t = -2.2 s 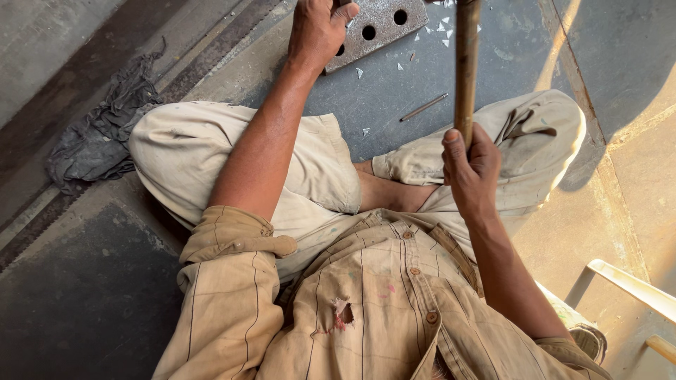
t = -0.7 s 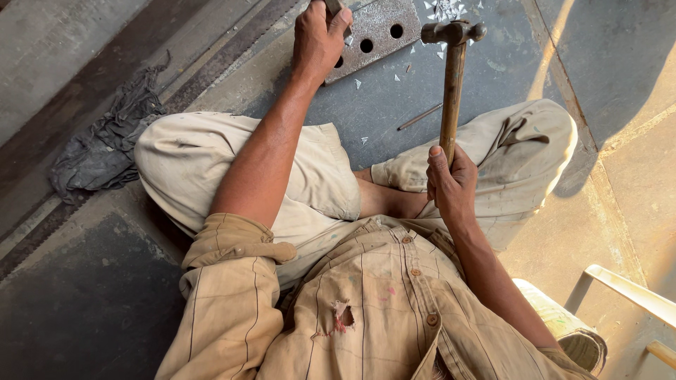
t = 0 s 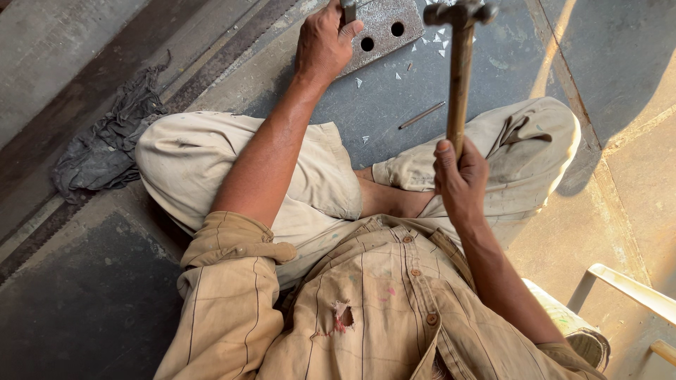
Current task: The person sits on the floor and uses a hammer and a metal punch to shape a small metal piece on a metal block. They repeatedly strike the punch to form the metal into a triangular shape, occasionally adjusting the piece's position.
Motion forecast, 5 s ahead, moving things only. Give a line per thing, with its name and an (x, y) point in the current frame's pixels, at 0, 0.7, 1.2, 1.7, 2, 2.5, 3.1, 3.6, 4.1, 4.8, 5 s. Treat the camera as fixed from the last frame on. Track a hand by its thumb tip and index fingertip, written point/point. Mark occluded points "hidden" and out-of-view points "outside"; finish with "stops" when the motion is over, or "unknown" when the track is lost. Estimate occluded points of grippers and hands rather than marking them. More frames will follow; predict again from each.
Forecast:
ball-peen hammer with wooden handle: (459, 79) (432, 51) (453, 82) (607, 90) (401, 64) (441, 82) (457, 64) (429, 77) (461, 55) (485, 65) (469, 88)
flat steel punch (chisel): (348, 13) (347, 14) (340, 12) (347, 19) (350, 19) (342, 8) (353, 17) (339, 6) (344, 10) (344, 23) (343, 27)
left hand: (362, 23)/(350, 14) (363, 20)/(350, 20) (356, 19)/(342, 17) (362, 27)/(346, 21) (363, 28)/(348, 17) (357, 18)/(342, 18) (366, 28)/(348, 25) (356, 15)/(341, 20) (358, 22)/(347, 17) (359, 33)/(343, 30) (358, 36)/(342, 34)
right hand: (446, 142)/(441, 157) (425, 116)/(431, 132) (441, 143)/(440, 157) (512, 148)/(502, 151) (421, 119)/(435, 131) (436, 144)/(441, 161) (431, 123)/(439, 129) (427, 138)/(434, 154) (448, 137)/(448, 149) (462, 149)/(459, 151) (450, 147)/(452, 149)

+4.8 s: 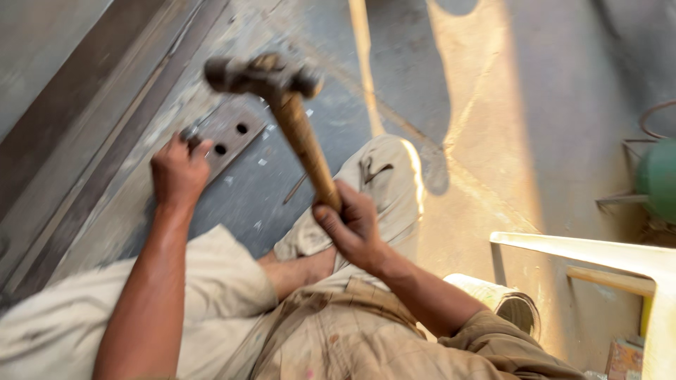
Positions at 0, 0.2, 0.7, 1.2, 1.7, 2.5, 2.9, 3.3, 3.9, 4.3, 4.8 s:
ball-peen hammer with wooden handle: (303, 142) (306, 162) (275, 171) (280, 162) (300, 167) (304, 160) (247, 158) (271, 188) (272, 198) (273, 200) (269, 183)
flat steel punch (chisel): (191, 139) (193, 142) (177, 133) (181, 132) (188, 137) (199, 135) (204, 131) (182, 129) (139, 149) stops
small shiny metal piece: (206, 147) (206, 147) (206, 147) (206, 147) (206, 147) (206, 147) (206, 147) (206, 147) (203, 145) (200, 142) (192, 142)
left hand: (209, 142)/(193, 145) (209, 144)/(194, 148) (201, 131)/(187, 136) (204, 130)/(193, 130) (206, 139)/(196, 135) (214, 138)/(201, 134) (216, 137)/(200, 133) (200, 129)/(191, 129) (205, 150)/(196, 136) (204, 146)/(198, 135) (193, 142)/(184, 141)
right hand: (318, 211)/(321, 210) (307, 214)/(314, 212) (301, 208)/(311, 220) (309, 207)/(313, 219) (308, 210)/(311, 211) (309, 199)/(309, 200) (272, 188)/(284, 190) (283, 216)/(291, 230) (282, 218)/(291, 235) (281, 217)/(290, 234) (283, 210)/(288, 213)

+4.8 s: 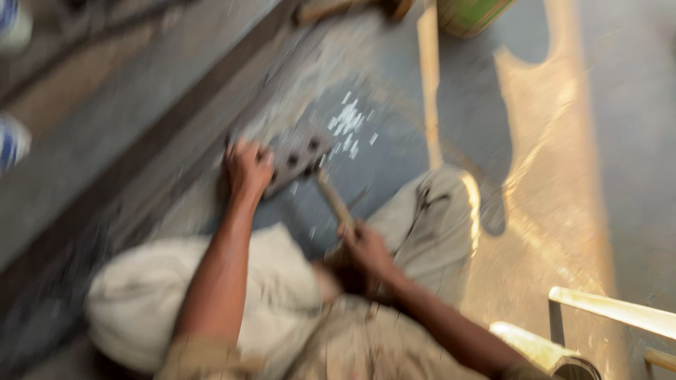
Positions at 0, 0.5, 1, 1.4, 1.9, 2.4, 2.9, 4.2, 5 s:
ball-peen hammer with wooden handle: (333, 198) (301, 177) (325, 226) (318, 235) (324, 254) stops
small shiny metal piece: (270, 155) (263, 155) (257, 154) (287, 182) (334, 237) hidden hidden hidden hidden
left hand: (271, 155)/(264, 153) (270, 157)/(265, 158) (259, 154)/(255, 152) (299, 180)/(295, 178) (327, 229)/(327, 227) (322, 213)/(320, 210) (265, 196)/(267, 190) (254, 178)/(255, 173) (252, 183)/(254, 178)
right hand: (340, 227)/(343, 231) (317, 207)/(334, 212) (330, 244)/(336, 259) (324, 245)/(332, 246) (337, 227)/(334, 228) (338, 211)/(338, 213) (349, 170)/(347, 166) (299, 183)/(304, 179) (311, 179)/(316, 180)

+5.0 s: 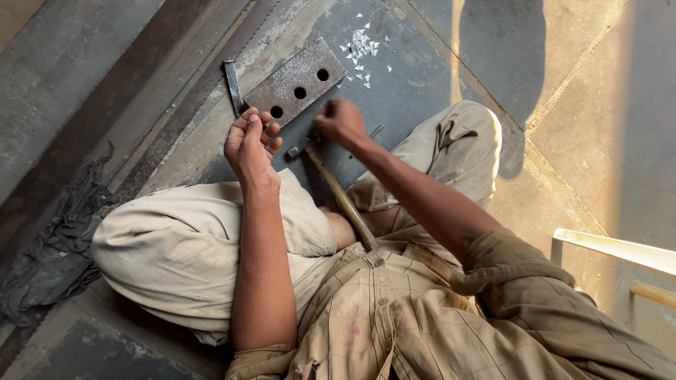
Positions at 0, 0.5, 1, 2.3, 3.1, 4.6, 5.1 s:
ball-peen hammer with wooden handle: (335, 190) (335, 190) (335, 190) (404, 143) (406, 141) (397, 139) (391, 143)
thin metal rod: (373, 134) (373, 134) (373, 134) (373, 134) hidden (272, 88) (270, 95)
left hand: (253, 115)/(255, 110) (249, 121)/(250, 116) (254, 119)/(256, 114) (311, 180)/(308, 172) (356, 150)/(350, 138) (253, 91)/(255, 86) (235, 87)/(213, 76)
right hand: (317, 112)/(322, 113) (336, 81)/(345, 79) unknown

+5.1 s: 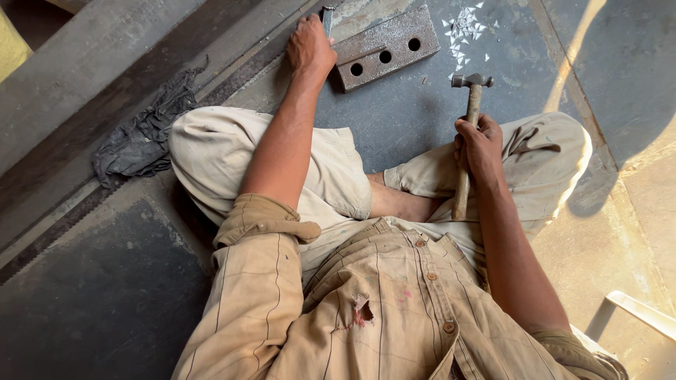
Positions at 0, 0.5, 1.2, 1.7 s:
ball-peen hammer with wooden handle: (469, 132) (467, 131) (534, 102) (465, 113)
flat steel punch (chisel): (327, 23) (302, 21) (358, 52) (326, 34)
left hand: (331, 40)/(315, 24) (301, 12)/(308, 8) (363, 55)/(355, 49) (340, 19)/(338, 18)
right hand: (459, 119)/(460, 123) (456, 116)/(458, 120) (521, 94)/(522, 89) (439, 95)/(436, 94)

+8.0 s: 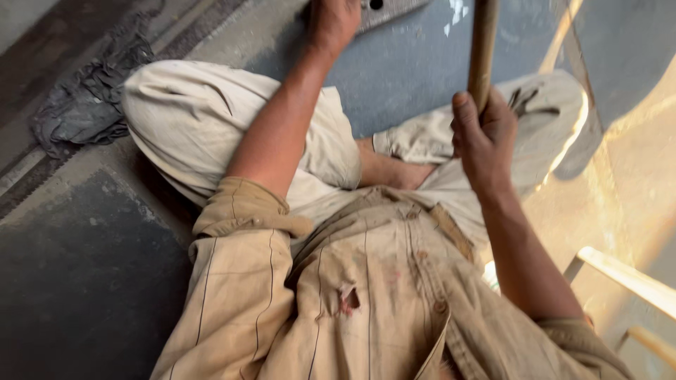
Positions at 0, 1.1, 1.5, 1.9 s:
ball-peen hammer with wooden handle: (484, 37) (449, 41) (390, 123) (388, 114)
right hand: (458, 98)/(458, 112) (437, 99)/(442, 117) (399, 151)/(399, 169) (396, 141)/(398, 167)

